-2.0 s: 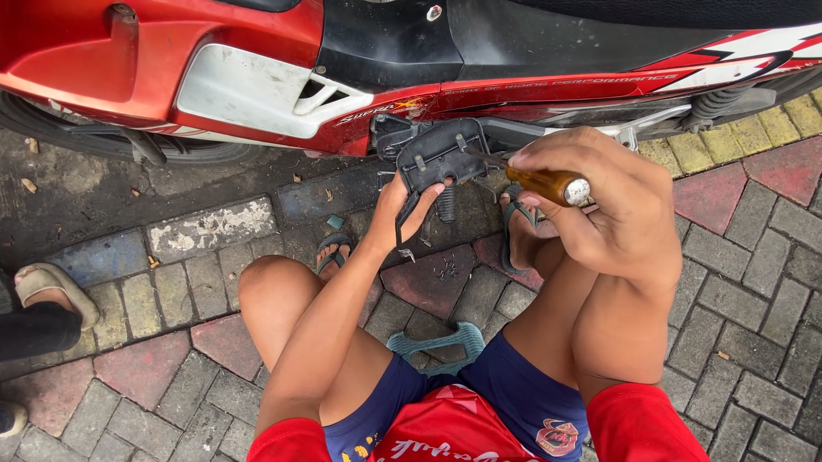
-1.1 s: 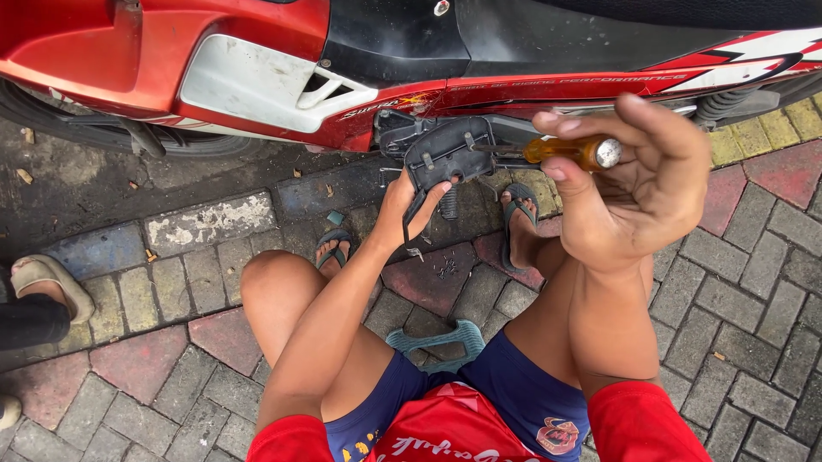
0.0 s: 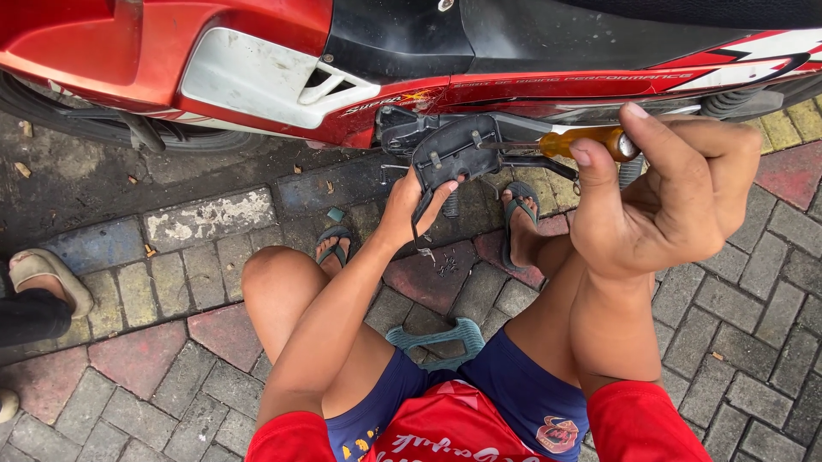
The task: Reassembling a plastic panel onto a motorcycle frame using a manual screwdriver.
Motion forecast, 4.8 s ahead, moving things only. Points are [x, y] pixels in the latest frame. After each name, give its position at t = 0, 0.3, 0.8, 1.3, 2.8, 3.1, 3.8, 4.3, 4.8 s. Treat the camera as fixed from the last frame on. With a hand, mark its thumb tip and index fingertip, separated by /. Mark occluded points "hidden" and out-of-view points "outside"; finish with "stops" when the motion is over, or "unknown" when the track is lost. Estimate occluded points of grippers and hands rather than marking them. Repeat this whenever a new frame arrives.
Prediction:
left hand: [452, 187]/[446, 153] [452, 186]/[449, 156] [453, 186]/[448, 157] [453, 187]/[450, 159] [452, 176]/[440, 131] [449, 178]/[442, 138] [451, 178]/[447, 148] stops
right hand: [588, 137]/[635, 109] [590, 156]/[633, 111] [595, 138]/[642, 124] [574, 160]/[616, 110] [478, 155]/[492, 145] stops

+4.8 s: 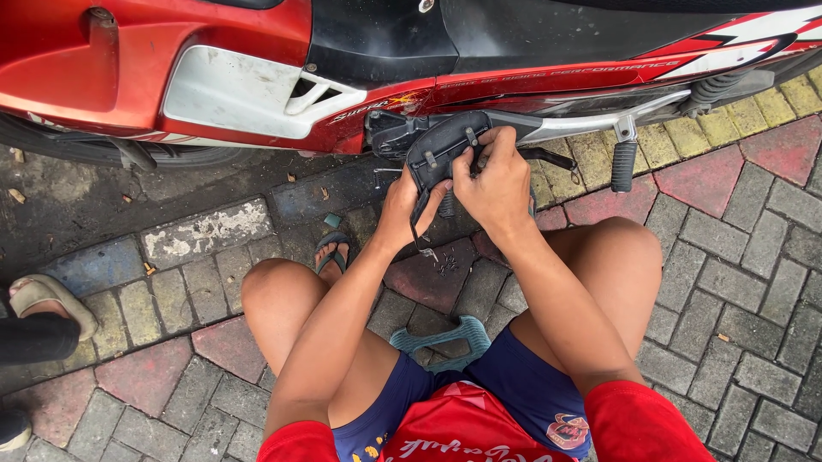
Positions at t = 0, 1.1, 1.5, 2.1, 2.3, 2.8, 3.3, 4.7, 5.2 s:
amber-handled screwdriver: hidden hidden [588, 143] [602, 155] [595, 152] [581, 158] [586, 156] [585, 160] [567, 175]
right hand: [472, 152]/[484, 142] [466, 155]/[486, 134] [622, 141]/[679, 117] [643, 158]/[711, 171] [630, 153]/[693, 166] [616, 158]/[669, 171] [624, 158]/[685, 173] [620, 159]/[669, 162] [572, 203]/[638, 184]

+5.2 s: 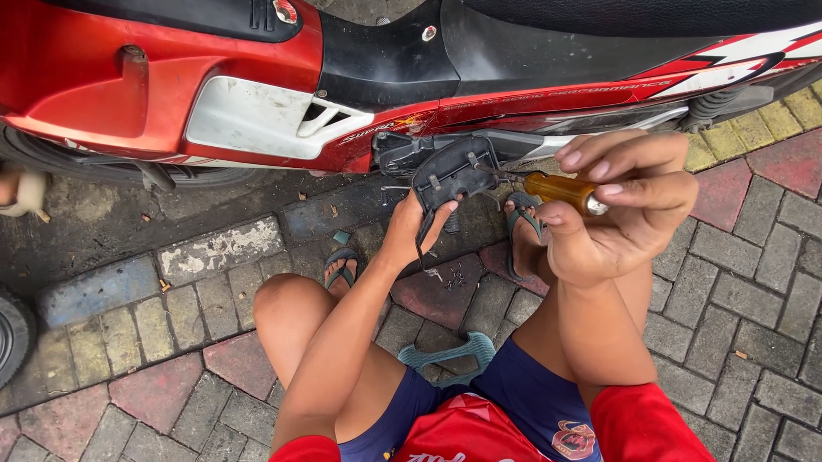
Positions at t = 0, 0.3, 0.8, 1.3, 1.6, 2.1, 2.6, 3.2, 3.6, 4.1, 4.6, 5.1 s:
amber-handled screwdriver: [550, 187] [548, 189] [537, 181] [540, 174] [542, 168] [564, 160] [554, 183] [660, 225] [653, 206] [607, 199] [610, 198] [598, 188]
black plastic panel with straps: [455, 171] [454, 171] [449, 168] [450, 167] [449, 166] [452, 178] [462, 264] [453, 200] [437, 151] [428, 134] [423, 131] [430, 131]
left hand: [452, 206]/[447, 179] [451, 205]/[446, 180] [448, 203]/[441, 172] [447, 202]/[443, 174] [447, 200]/[444, 174] [421, 230]/[419, 175] [467, 281]/[461, 259] [445, 221]/[436, 203] [373, 165]/[403, 156] [349, 176]/[387, 159] [348, 172]/[383, 153] [356, 176]/[386, 155]
right hand: [554, 213]/[615, 195] [556, 196]/[622, 208] [542, 201]/[602, 164] [507, 200]/[596, 167] [471, 238]/[600, 158] [480, 208]/[623, 136] [542, 146]/[568, 147] [716, 198]/[787, 235] [708, 174]/[772, 189] [688, 205]/[602, 141] [635, 190]/[611, 124] [665, 152]/[591, 114]

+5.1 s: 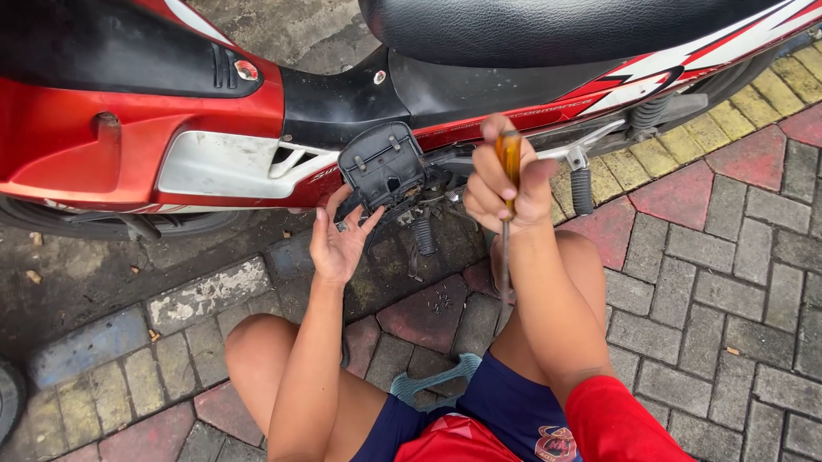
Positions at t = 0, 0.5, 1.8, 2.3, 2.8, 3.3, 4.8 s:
amber-handled screwdriver: [509, 200] [497, 209] [474, 143] [445, 129] [444, 141] [432, 140] [444, 126]
black plastic panel with straps: [383, 164] [380, 164] [397, 182] stops
left hand: [317, 212]/[345, 190] [319, 209]/[345, 185] [359, 233]/[369, 202] [359, 233]/[366, 202] [363, 235]/[368, 203] [367, 233]/[372, 201] [358, 236]/[368, 199]
right hand: [554, 164]/[493, 138] [510, 147]/[498, 154] [470, 133]/[482, 124] [447, 115]/[441, 110] [474, 133]/[479, 117] [456, 129]/[475, 109] [466, 106]/[475, 87]

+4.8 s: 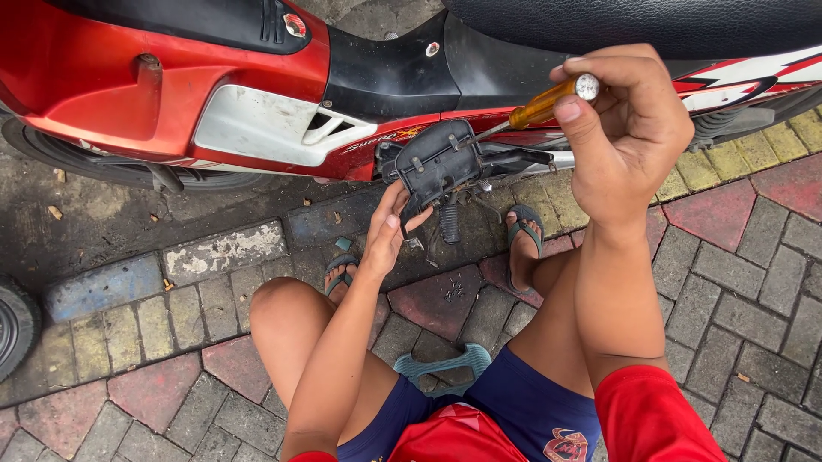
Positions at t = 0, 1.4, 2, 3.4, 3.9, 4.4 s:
amber-handled screwdriver: [530, 113] [543, 113] [521, 129] [530, 121] [530, 119] [530, 114]
right hand: [565, 93]/[575, 72] [519, 223]/[574, 60] [468, 241]/[550, 92] [563, 101]/[574, 77] [532, 156]/[568, 92] [516, 123]/[554, 90]

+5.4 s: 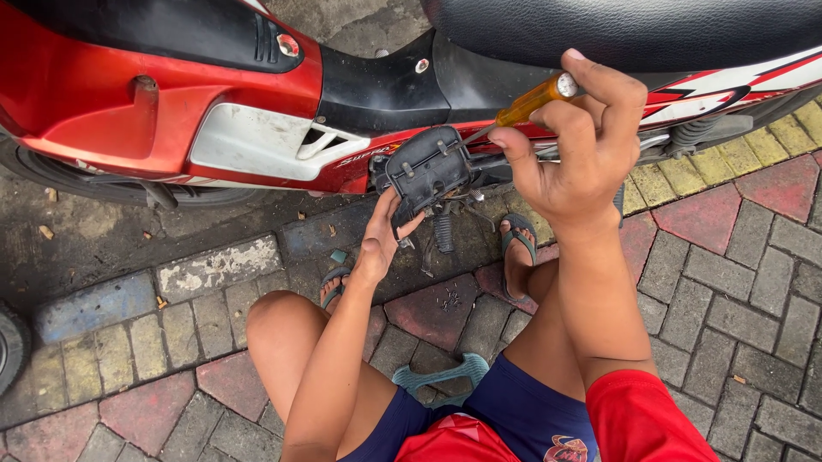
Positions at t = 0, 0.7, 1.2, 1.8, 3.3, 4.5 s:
amber-handled screwdriver: [516, 112] [514, 116] [503, 114] [494, 110] [503, 116] [503, 115]
left hand: [370, 240]/[396, 185] [379, 239]/[399, 183] [383, 239]/[401, 183] stops
right hand: [500, 134]/[544, 119] [529, 117]/[540, 109] [515, 100]/[542, 78] [497, 65]/[522, 65] [516, 88]/[542, 74] [521, 85]/[539, 66]

